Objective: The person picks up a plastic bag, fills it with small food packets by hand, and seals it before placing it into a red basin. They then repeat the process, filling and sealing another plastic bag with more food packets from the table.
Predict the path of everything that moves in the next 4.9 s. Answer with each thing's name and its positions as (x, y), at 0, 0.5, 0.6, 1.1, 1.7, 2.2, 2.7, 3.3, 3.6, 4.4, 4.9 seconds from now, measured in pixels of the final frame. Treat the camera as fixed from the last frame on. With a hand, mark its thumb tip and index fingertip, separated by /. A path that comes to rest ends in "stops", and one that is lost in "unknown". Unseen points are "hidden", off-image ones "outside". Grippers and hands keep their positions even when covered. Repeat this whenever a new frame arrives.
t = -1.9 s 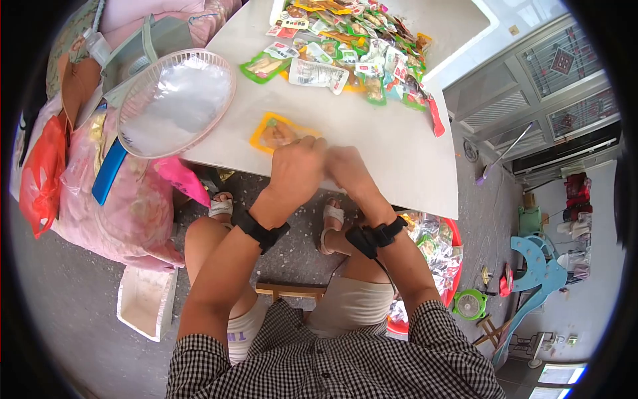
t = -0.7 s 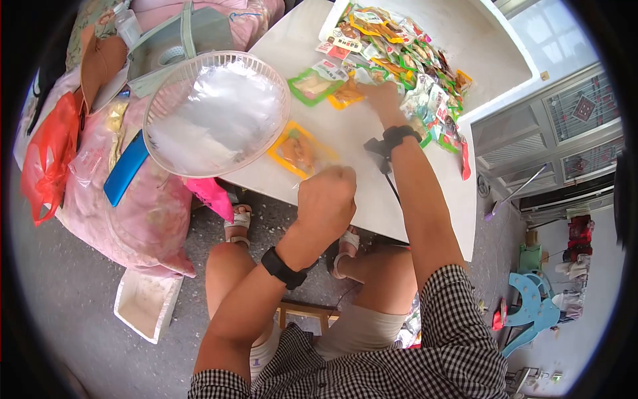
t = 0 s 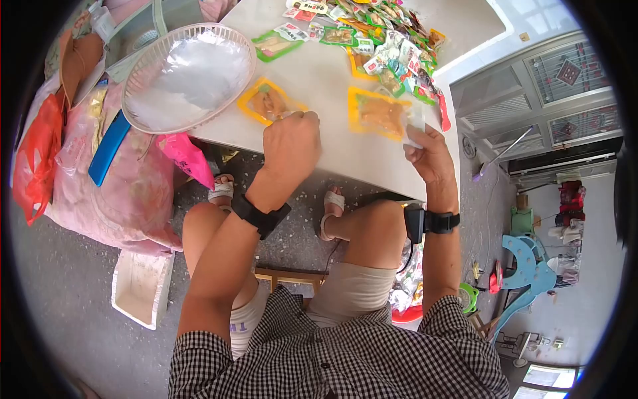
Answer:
yellow food packet: (269, 104) (266, 106) (256, 104) (263, 104) stops
yellow food packet: (384, 115) (317, 110) (295, 110) (282, 98) (276, 98) (278, 99) stops
yellow food packet: (361, 66) (361, 66) (361, 66) (361, 66) (355, 56) (337, 88) (339, 89) (368, 126) (357, 135) (350, 168) (339, 159)
left hand: (311, 126)/(306, 128) (326, 138)/(328, 130) (326, 137)/(328, 129) (324, 138)/(325, 131) (317, 134)/(317, 133) (315, 135)/(315, 135) unknown
right hand: (411, 127)/(406, 123) (345, 133)/(337, 128) (332, 134)/(323, 134) (331, 123)/(320, 122) (353, 65)/(362, 62) (345, 104)/(353, 98) (342, 74)/(340, 72) (408, 118)/(390, 118) (363, 138)/(366, 134) (363, 157)/(354, 150) (346, 150)/(337, 147)

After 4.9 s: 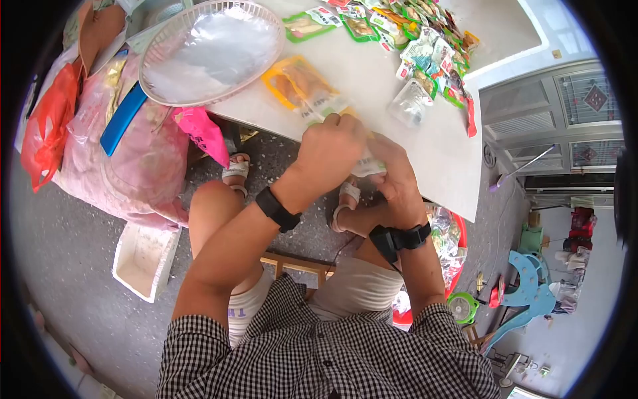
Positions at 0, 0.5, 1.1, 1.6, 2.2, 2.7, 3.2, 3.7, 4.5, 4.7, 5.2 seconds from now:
clear zip plastic bag: (307, 92) (304, 93) (303, 83) (336, 89) (386, 102) (383, 101) (392, 105) (395, 111) (384, 104) (384, 105) (386, 110)
yellow food packet: (287, 88) (279, 91) (279, 85) (301, 82) (390, 124) (383, 119) (392, 123) (395, 128) (387, 117) (388, 120) (390, 123)
yellow food packet: (305, 86) (298, 75) (302, 67) (320, 75) (389, 117) (381, 114) (390, 120) (393, 124) (384, 111) (385, 114) (387, 118)
yellow food packet: (363, 152) (314, 91) (311, 83) (323, 81) (378, 127) (367, 125) (377, 130) (381, 134) (369, 123) (369, 125) (371, 130)
left hand: (351, 142)/(351, 138) (350, 139)/(354, 130) (347, 131)/(348, 124) (360, 101)/(364, 98) (382, 112)/(373, 70) (362, 59)/(370, 59) (394, 83)/(394, 73) (401, 83)/(403, 80) (364, 56)/(370, 52) (366, 59)/(371, 52) (387, 80)/(386, 71)
right hand: (372, 143)/(363, 139) (349, 119)/(343, 110) (342, 120)/(338, 116) (381, 120)/(382, 90) (424, 76)/(414, 74) (429, 88)/(422, 82) (417, 85)/(413, 80) (412, 91)/(412, 86) (424, 86)/(419, 78) (414, 87)/(413, 79) (412, 89)/(413, 85)

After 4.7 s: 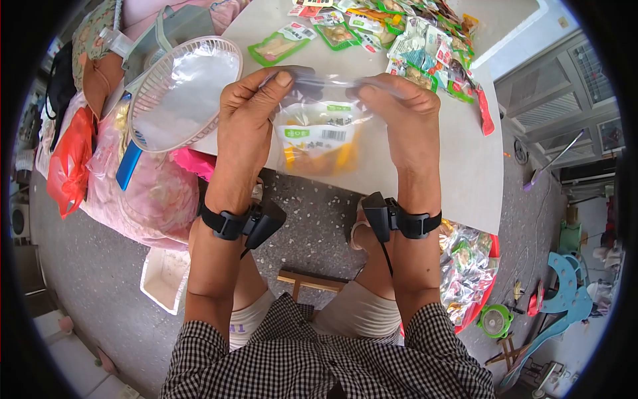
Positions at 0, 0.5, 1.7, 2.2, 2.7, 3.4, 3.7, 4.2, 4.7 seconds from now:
clear zip plastic bag: (324, 124) (320, 131) (320, 132) (318, 127) (317, 137) (440, 237) (474, 266) (456, 305) (449, 280)
yellow food packet: (331, 140) (328, 144) (331, 150) (333, 146) (332, 154) hidden hidden hidden hidden
yellow food packet: (327, 134) (323, 139) (324, 146) (325, 141) (323, 145) hidden hidden hidden hidden
yellow food packet: (317, 149) (313, 154) (311, 158) (307, 155) (306, 160) (435, 242) (472, 271) hidden hidden
left hand: (285, 78)/(295, 67) (312, 95)/(311, 84) (314, 98)/(313, 93) (272, 93)/(281, 81) (289, 109)/(296, 89) (316, 130)/(323, 112) (319, 140)/(324, 126) (332, 149)/(337, 144) (331, 154)/(335, 151)
right hand: (361, 91)/(358, 82) (350, 97)/(352, 91) (365, 102)/(365, 101) (376, 96)/(369, 91) (376, 107)/(368, 98) (493, 239)/(485, 238) (498, 273)/(498, 267) (468, 308)/(466, 308) (445, 288)/(444, 286)

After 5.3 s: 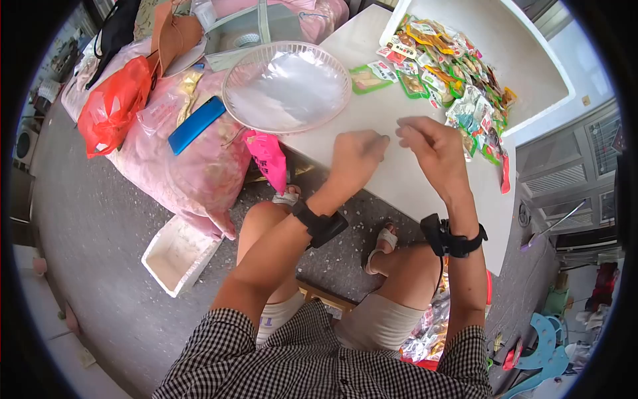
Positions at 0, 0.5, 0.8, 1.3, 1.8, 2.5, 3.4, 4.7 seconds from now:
clear zip plastic bag: hidden (271, 99) (272, 98) (278, 92) (400, 112) (394, 153) (385, 152) (386, 147)
left hand: (385, 139)/(382, 148) (333, 126)/(343, 123) (334, 125)/(345, 122) (336, 123)/(346, 122) (337, 104)/(375, 108) (363, 142)/(365, 123) (409, 165)/(407, 163) (404, 174)/(403, 172)
right hand: (406, 133)/(401, 126) (297, 111)/(303, 102) (294, 109)/(302, 101) (302, 95)/(304, 93) (403, 140)/(396, 127) (429, 162)/(419, 164) (412, 172)/(408, 170) (416, 172)/(405, 175)

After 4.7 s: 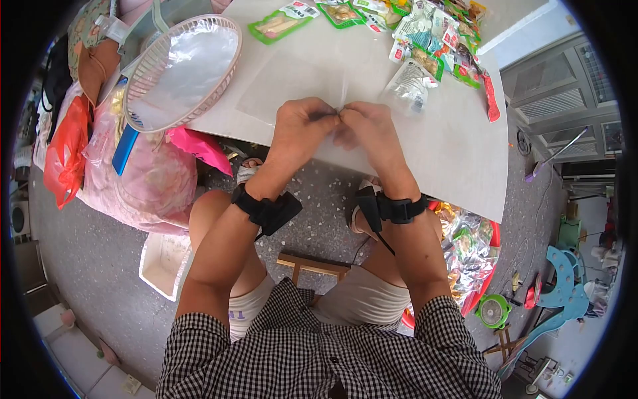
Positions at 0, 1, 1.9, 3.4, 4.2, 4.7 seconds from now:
pink and white food packet with silver back: (409, 88) (409, 88) (409, 88) (373, 105) (419, 120) (487, 138)
clear zip plastic bag: (299, 95) (301, 80) (301, 79) (291, 77) (295, 68) (291, 71)
left hand: (335, 120)/(335, 118) (309, 103)/(303, 104) (308, 132)/(316, 122) (294, 116)/(304, 101) (301, 115)/(310, 102) (307, 117)/(310, 107)
right hand: (348, 115)/(336, 122) (349, 109)/(343, 116) (355, 99)/(350, 90) (384, 141)/(387, 137) (430, 124)/(430, 133) (490, 138)/(502, 140)

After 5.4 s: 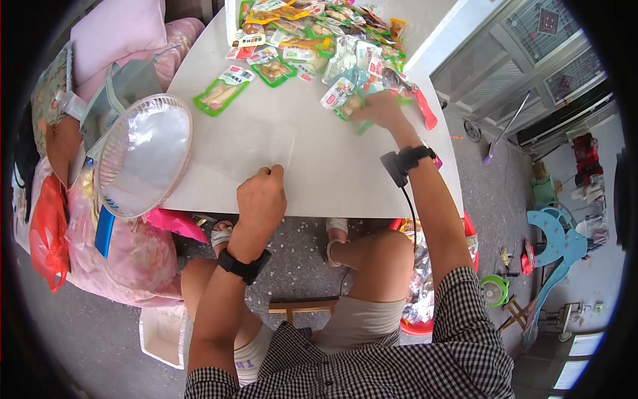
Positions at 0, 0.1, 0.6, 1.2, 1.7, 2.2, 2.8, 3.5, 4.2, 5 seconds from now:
clear zip plastic bag: (254, 148) (258, 150) (248, 153) (246, 150) (253, 154) (246, 158) (226, 151) (248, 127) (254, 136) (238, 138)
green food packet with white label: (349, 105) (350, 110) (330, 176) (313, 194) (313, 195) (304, 193) (250, 153) (276, 148) (266, 145) (243, 125)
left hand: (273, 184)/(274, 181) (274, 184)/(275, 182) (279, 184)/(276, 184) (279, 185)/(277, 183) (283, 188)/(286, 179) (279, 189)/(284, 176) (273, 189)/(281, 167) (273, 185)/(278, 160) (255, 188)/(252, 171) (255, 192)/(260, 180)
right hand: (355, 117)/(369, 113) (355, 122)/(370, 118) (350, 173)/(350, 167) (321, 172)/(323, 159) (307, 159)/(310, 154) (325, 194)/(328, 198) (287, 151)/(287, 156) (308, 152)/(298, 153) (289, 158)/(282, 157) (277, 178)/(280, 175)

